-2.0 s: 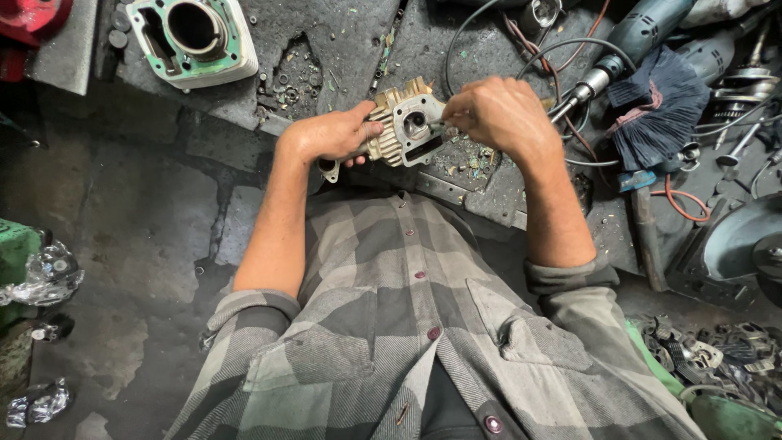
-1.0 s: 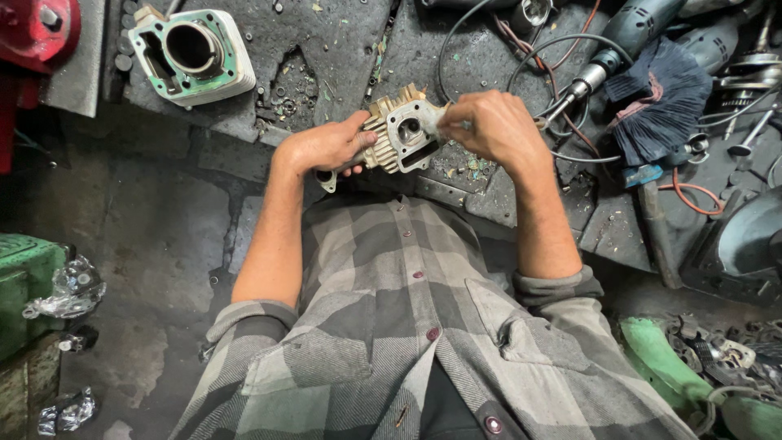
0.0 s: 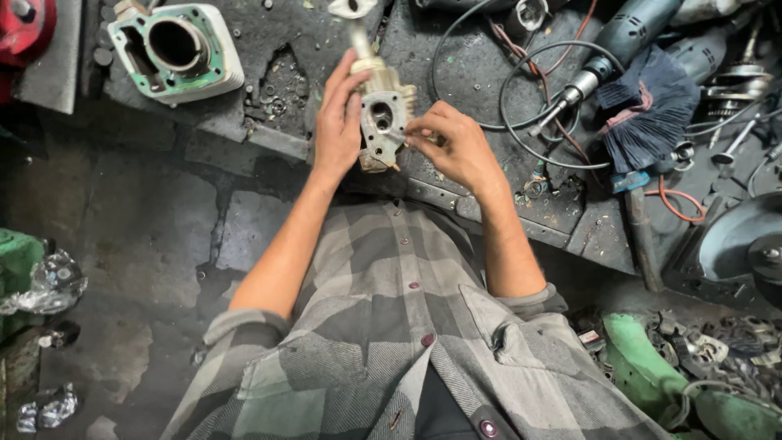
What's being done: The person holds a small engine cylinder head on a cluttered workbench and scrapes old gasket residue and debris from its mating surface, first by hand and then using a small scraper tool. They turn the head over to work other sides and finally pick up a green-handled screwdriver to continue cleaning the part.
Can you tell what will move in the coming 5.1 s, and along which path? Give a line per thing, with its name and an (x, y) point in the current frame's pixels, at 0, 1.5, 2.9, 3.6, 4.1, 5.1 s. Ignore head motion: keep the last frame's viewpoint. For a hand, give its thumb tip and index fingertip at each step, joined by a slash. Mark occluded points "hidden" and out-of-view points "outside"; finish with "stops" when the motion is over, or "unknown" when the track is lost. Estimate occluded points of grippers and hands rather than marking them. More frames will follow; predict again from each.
yellow utility knife scraper: (401, 137) (390, 141) (382, 147) (392, 137) (388, 141) (387, 145)
left hand: (362, 86)/(370, 59) (369, 115)/(347, 80) (374, 117)/(370, 81) (375, 116)/(377, 87) stops
right hand: (409, 141)/(409, 129) (395, 144)/(401, 140) (389, 145)/(397, 149) (394, 145)/(405, 143) (395, 142)/(403, 140) (394, 150)/(399, 148)

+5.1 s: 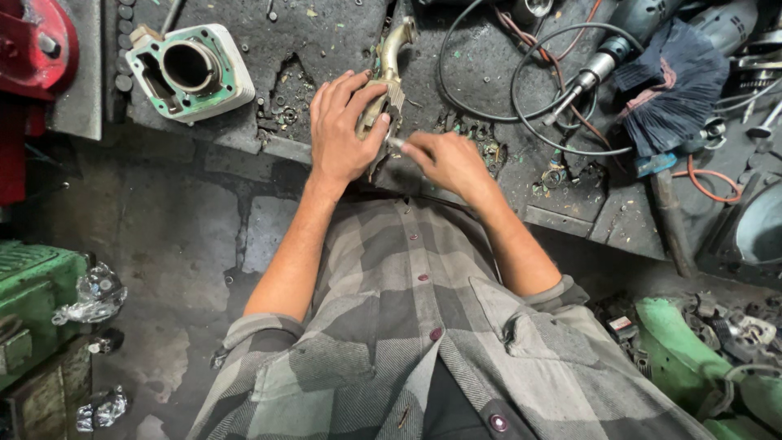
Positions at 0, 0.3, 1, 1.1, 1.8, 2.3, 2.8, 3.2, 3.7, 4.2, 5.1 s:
yellow utility knife scraper: (396, 143) (397, 139) (399, 135) (397, 141) (392, 141) (396, 126) (396, 127) (397, 118) (394, 124) (404, 128) (401, 139)
left hand: (386, 118)/(381, 88) (385, 117)/(380, 86) (383, 118)/(380, 86) (384, 117)/(381, 88) (382, 117)/(377, 87) (381, 113)/(377, 83) (383, 109)/(378, 79) (382, 107)/(378, 76) (386, 91)/(382, 63) (391, 94)/(383, 68) (391, 99)/(385, 75)
right hand: (403, 148)/(408, 145) (404, 141)/(411, 141) (402, 146)/(409, 145) (404, 142)/(411, 140) (403, 143)/(409, 141) (401, 137)/(407, 137) (399, 141)/(405, 140) (400, 136)/(407, 136) (399, 131)/(407, 132) (414, 138)/(415, 132) (407, 143)/(411, 137)

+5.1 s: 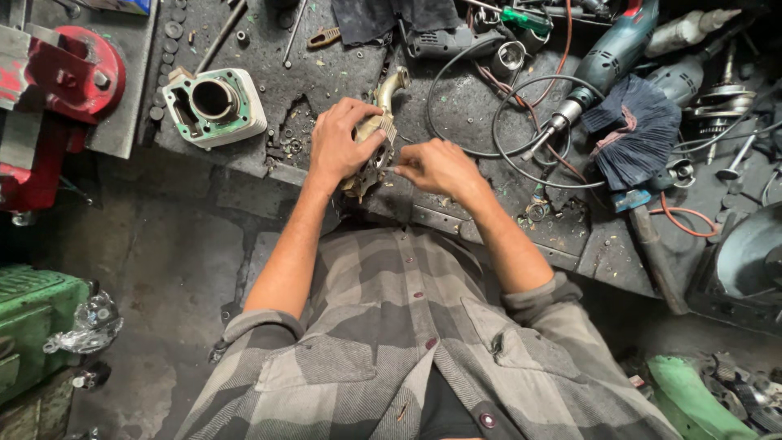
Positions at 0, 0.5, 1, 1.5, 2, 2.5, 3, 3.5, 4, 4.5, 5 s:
finned metal cylinder head with intake pipe: (374, 141) (371, 143) (372, 143) (371, 140) (371, 143) (372, 141) (375, 148) (378, 151) (384, 154) stops
right hand: (396, 172)/(400, 167) (395, 167)/(401, 161) (397, 166)/(402, 160) (400, 169)/(401, 164) (393, 159)/(398, 147) (394, 167)/(401, 156) (401, 173)/(408, 164) (400, 166)/(411, 162) (404, 163)/(414, 165) (398, 173)/(411, 174) (398, 169)/(407, 167)

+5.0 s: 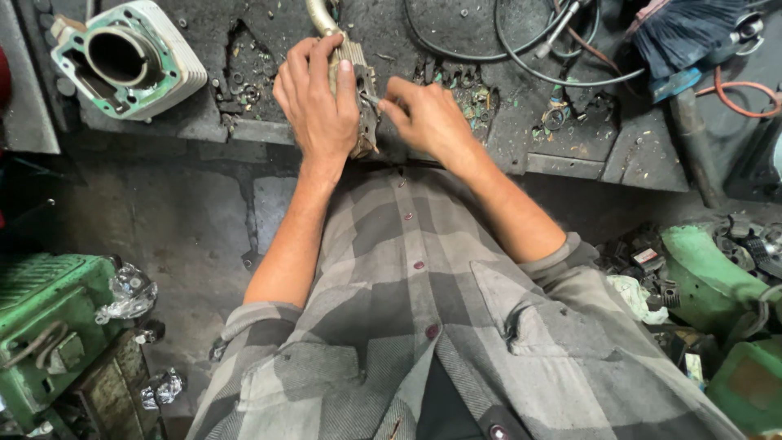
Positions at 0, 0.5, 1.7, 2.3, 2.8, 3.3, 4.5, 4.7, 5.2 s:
yellow utility knife scraper: (375, 103) (377, 81) (381, 89) (379, 92) (379, 87) (379, 91) (374, 97) (379, 80) (374, 98)
right hand: (380, 102)/(390, 96) (381, 88)/(392, 80) (385, 88)/(400, 81) (383, 95)/(401, 87) (384, 89)/(400, 85) (387, 88)/(393, 80) (379, 97)/(397, 96) (383, 82)/(400, 81) (377, 101)/(394, 100)

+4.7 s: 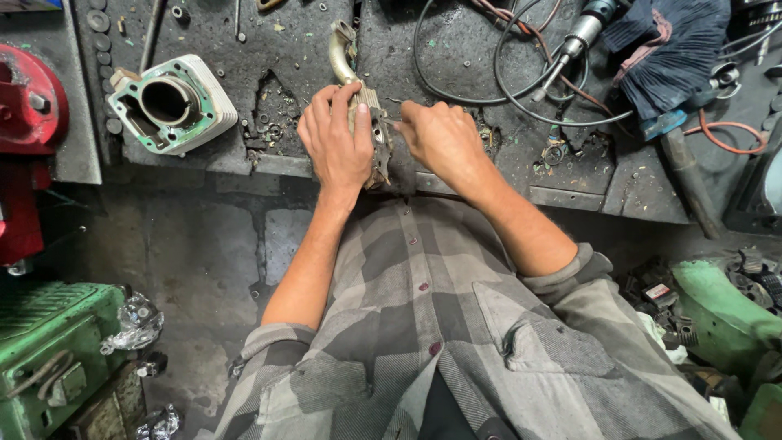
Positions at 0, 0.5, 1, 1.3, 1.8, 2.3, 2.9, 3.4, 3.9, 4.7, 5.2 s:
yellow utility knife scraper: (392, 123) (387, 139) (395, 124) (400, 114) (386, 138) (388, 128) (391, 140) (394, 142) (393, 145) (391, 139) (382, 143)
left hand: (363, 108)/(354, 86) (362, 109)/(353, 85) (363, 109)/(354, 85) (362, 108)/(353, 86) (364, 109)/(354, 86) (363, 107)/(353, 84) (372, 111)/(369, 89) (370, 106)/(368, 85) (370, 108)/(368, 86) (357, 97)/(362, 86) (350, 96)/(355, 84)
right hand: (395, 126)/(410, 124) (390, 141)/(405, 140) (395, 117)/(405, 116) (406, 118)/(421, 114) (391, 142)/(404, 138) (396, 133)/(406, 131) (400, 142)/(405, 134) (400, 143)/(410, 140) (399, 147)/(405, 145) (398, 143)/(404, 139) (389, 145)/(400, 152)

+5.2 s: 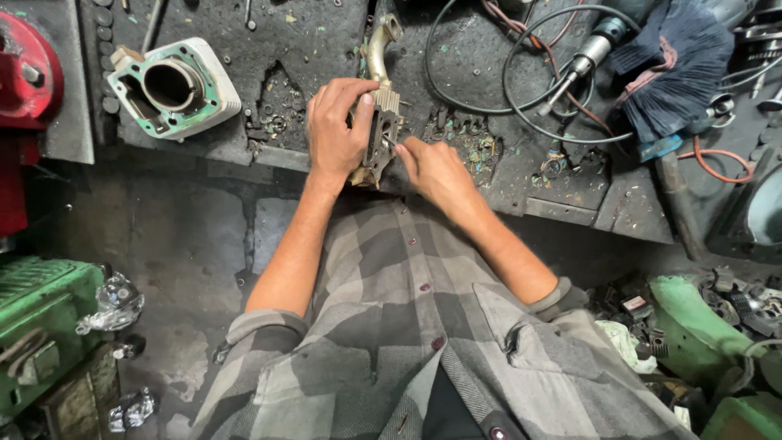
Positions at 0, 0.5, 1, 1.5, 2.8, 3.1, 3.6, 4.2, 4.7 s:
yellow utility knife scraper: (392, 144) (405, 146) (475, 149) (563, 152) (463, 132) (465, 140) (466, 121) (462, 108) (462, 109)
left hand: (368, 97)/(373, 86) (369, 96)/(376, 86) (415, 21)/(390, 30) (266, 68)/(304, 44) (306, 83)/(327, 106) (310, 84)/(323, 110) (307, 73)/(321, 100) (295, 59)/(312, 79) (269, 54)/(302, 66)
right hand: (399, 147)/(409, 155) (408, 147)/(418, 160) (460, 147)/(447, 139) (532, 149)/(510, 125) (420, 128)/(427, 133) (413, 139)/(419, 146) (420, 124)/(426, 130) stops

